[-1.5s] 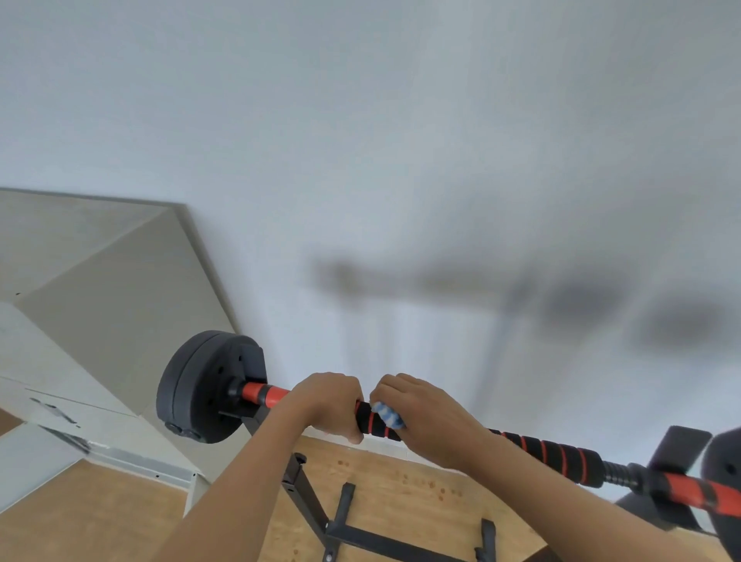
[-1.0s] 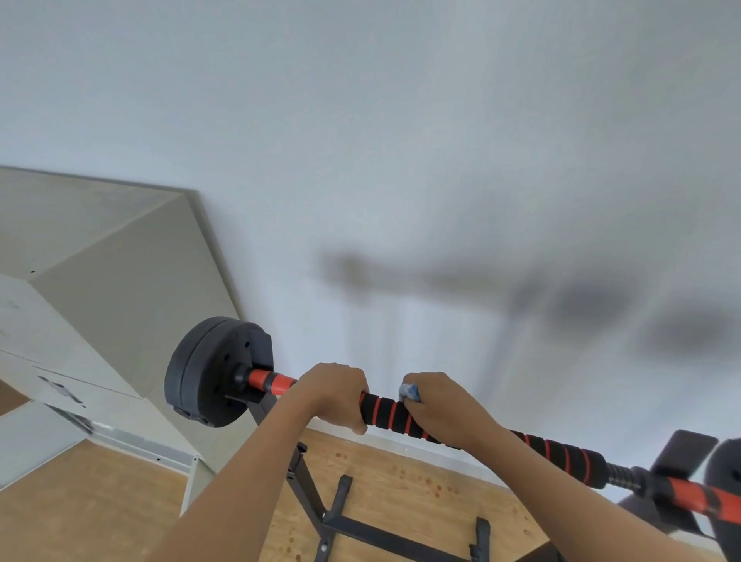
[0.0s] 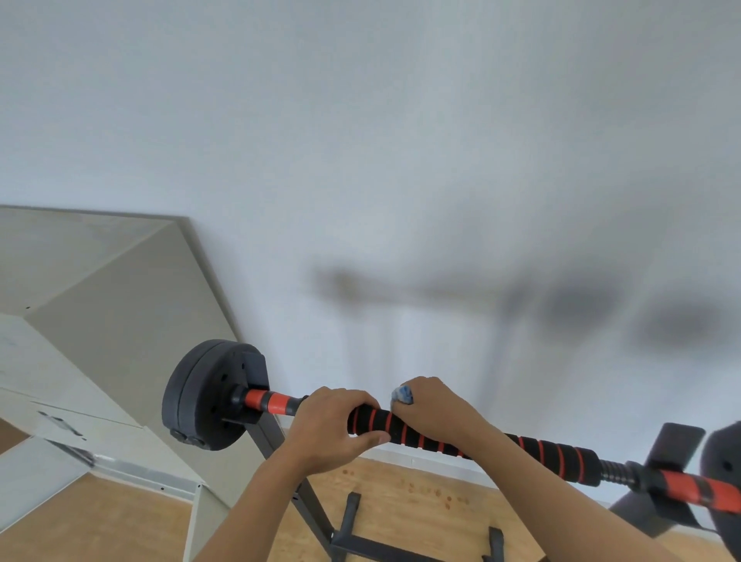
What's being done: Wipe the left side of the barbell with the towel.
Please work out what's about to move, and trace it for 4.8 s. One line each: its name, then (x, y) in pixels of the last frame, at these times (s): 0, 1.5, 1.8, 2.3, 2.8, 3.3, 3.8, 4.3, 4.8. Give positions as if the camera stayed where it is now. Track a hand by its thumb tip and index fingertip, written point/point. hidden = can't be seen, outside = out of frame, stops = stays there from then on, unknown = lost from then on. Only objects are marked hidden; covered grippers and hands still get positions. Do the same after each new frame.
blue and white towel: (403, 395) (399, 410) (399, 420) (393, 417) (393, 416) (396, 423) (397, 421) (399, 412) (397, 418)
left hand: (390, 428)/(378, 407) (376, 434)/(364, 417) (377, 439)/(361, 424) (372, 424)/(364, 425) (367, 432)/(370, 430) (379, 432)/(370, 423) (375, 432)/(368, 425) stops
right hand: (402, 401)/(414, 414) (406, 408)/(411, 418) (408, 416)/(399, 415) (401, 414)/(397, 415) (399, 412)/(396, 414) (410, 420)/(395, 416) (415, 420)/(399, 417) (409, 408)/(399, 412) (406, 413)/(395, 413)

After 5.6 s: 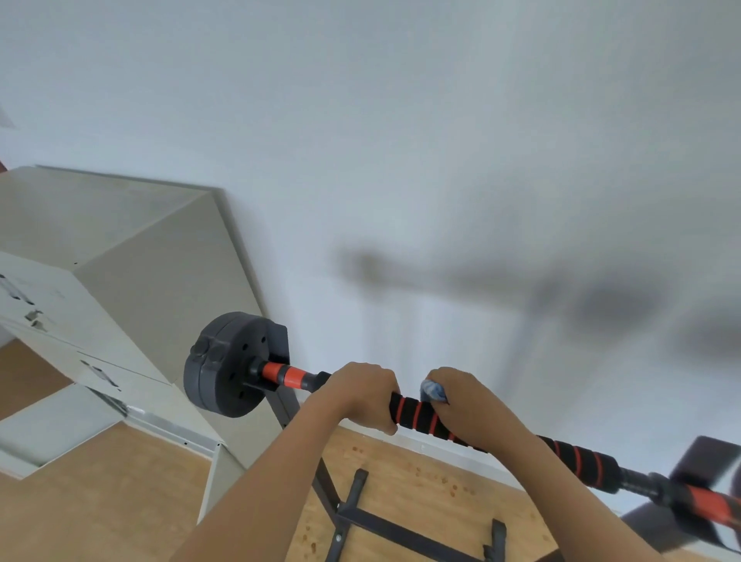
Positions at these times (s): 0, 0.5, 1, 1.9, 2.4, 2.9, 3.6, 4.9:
blue and white towel: (434, 392) (432, 400) (431, 407) (426, 401) (436, 398) (434, 411) (433, 411) (451, 405)
left hand: (385, 422)/(380, 411) (397, 431)/(395, 412) (396, 405)/(396, 404) (396, 414)/(385, 409) (403, 412)/(392, 410) (406, 425)/(402, 409) (400, 426)/(396, 416) (407, 413)/(402, 407)
right hand: (442, 391)/(436, 402) (431, 398)/(426, 403) (431, 398)/(422, 404) (428, 394)/(425, 400) (446, 402)/(452, 406) (432, 407)/(419, 398) (426, 408)/(418, 401) (441, 406)/(436, 401)

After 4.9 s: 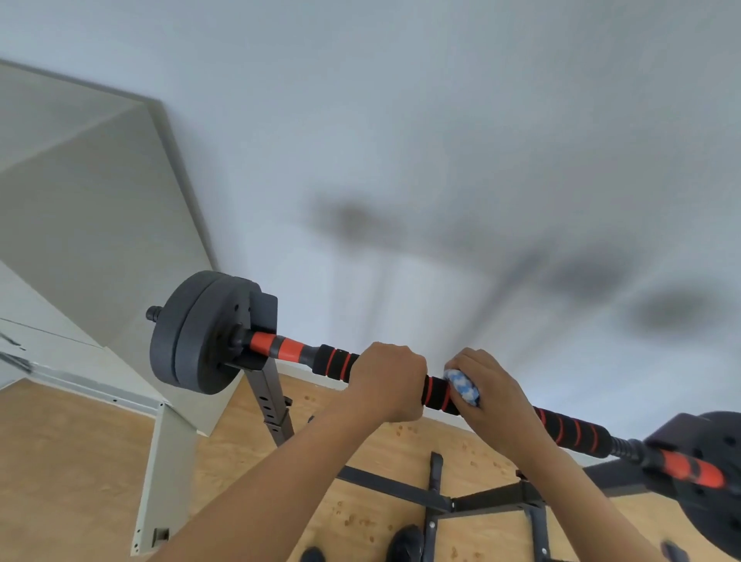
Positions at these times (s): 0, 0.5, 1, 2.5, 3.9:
blue and white towel: (462, 386) (463, 387) (468, 396) (458, 391) (456, 406)
left hand: (410, 391)/(406, 385) (415, 406)/(416, 399) (430, 405)/(424, 388) (414, 397)/(413, 389) (424, 411)/(414, 403)
right hand: (450, 386)/(447, 382) (450, 385)/(446, 381) (461, 398)/(452, 386) (468, 402)/(445, 384) (462, 427)/(443, 395)

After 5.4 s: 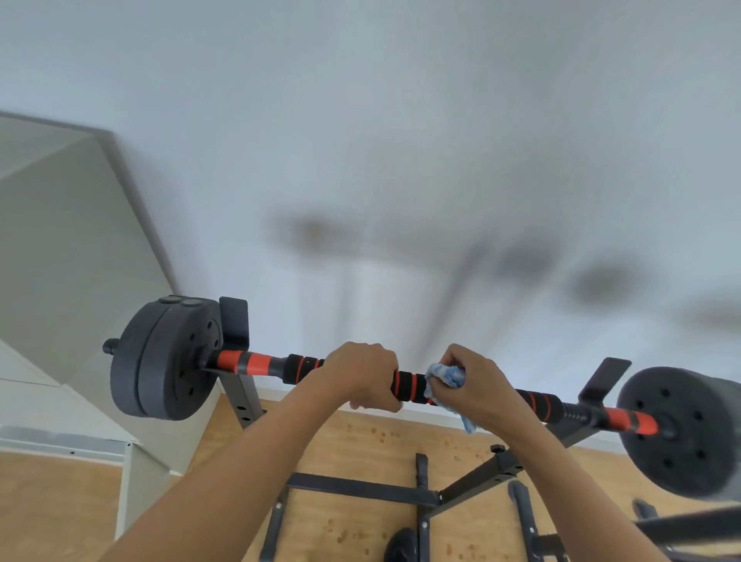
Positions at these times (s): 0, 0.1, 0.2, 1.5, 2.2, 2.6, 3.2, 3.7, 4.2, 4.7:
blue and white towel: (447, 378) (446, 377) (444, 376) (442, 378) (439, 375) (438, 373) (450, 359) (475, 381) (468, 383) (469, 378)
left hand: (393, 399)/(383, 384) (391, 393)/(384, 384) (394, 385)/(382, 379) (388, 389)/(381, 380) (384, 396)/(382, 388) (385, 387)/(380, 382) (406, 392)/(402, 382) (406, 396)/(402, 385) (413, 384)/(405, 382) (423, 417)/(412, 398)
right hand: (429, 379)/(442, 378) (431, 380)/(444, 379) (431, 379)/(444, 379) (431, 377)/(444, 383) (426, 378)/(443, 378) (428, 375)/(443, 376) (442, 350)/(449, 350) (458, 383)/(461, 386) (452, 385)/(460, 388) (455, 385)/(470, 384)

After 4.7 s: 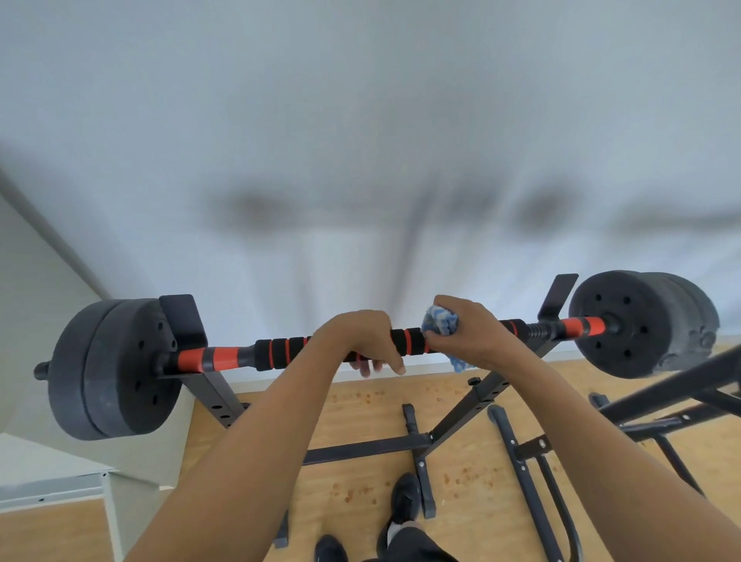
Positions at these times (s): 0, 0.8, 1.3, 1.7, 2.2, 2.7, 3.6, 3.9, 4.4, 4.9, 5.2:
blue and white towel: (440, 322) (437, 336) (436, 326) (435, 326) (430, 329) (427, 330) (426, 323) (425, 322) (426, 318) stops
left hand: (403, 369)/(390, 355) (395, 354)/(387, 335) (397, 355)/(385, 343) (396, 357)/(383, 343) (367, 351)/(372, 350) (375, 357)/(358, 351) (375, 351)/(363, 348) (371, 351)/(366, 349) (365, 353)/(368, 353) (368, 349)/(369, 346) (359, 357)/(368, 352)

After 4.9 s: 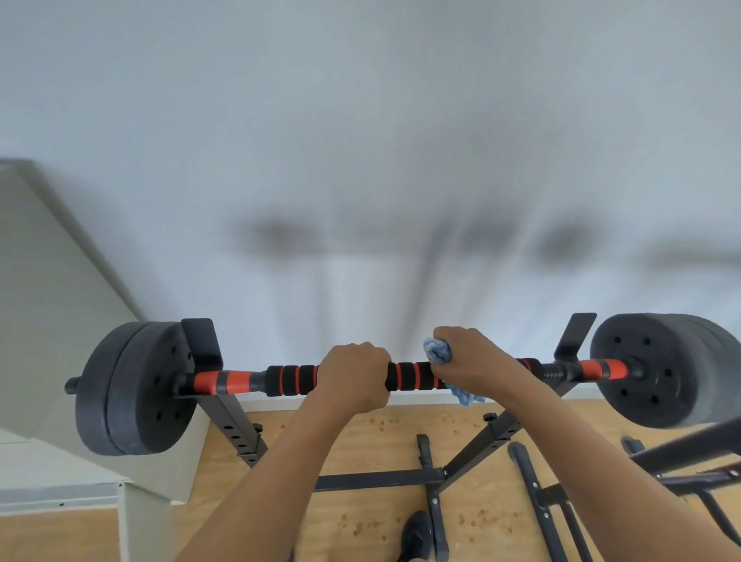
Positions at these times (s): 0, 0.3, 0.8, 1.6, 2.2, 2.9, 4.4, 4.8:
blue and white towel: (438, 352) (438, 348) (460, 349) (452, 350) (454, 351) (453, 350) (455, 359) (454, 356)
left hand: (377, 379)/(378, 376) (367, 387)/(376, 383) (420, 385)/(416, 371) (420, 376)/(412, 369) (437, 386)/(419, 379) (439, 387)/(417, 377) (422, 365)/(414, 367) (415, 369)/(410, 366)
right hand: (438, 360)/(447, 360) (437, 356)/(445, 358) (462, 350)/(462, 358) (462, 352)/(440, 343) (459, 350)/(444, 348) (465, 349)/(442, 342) (464, 363)/(444, 345) (462, 357)/(443, 342)

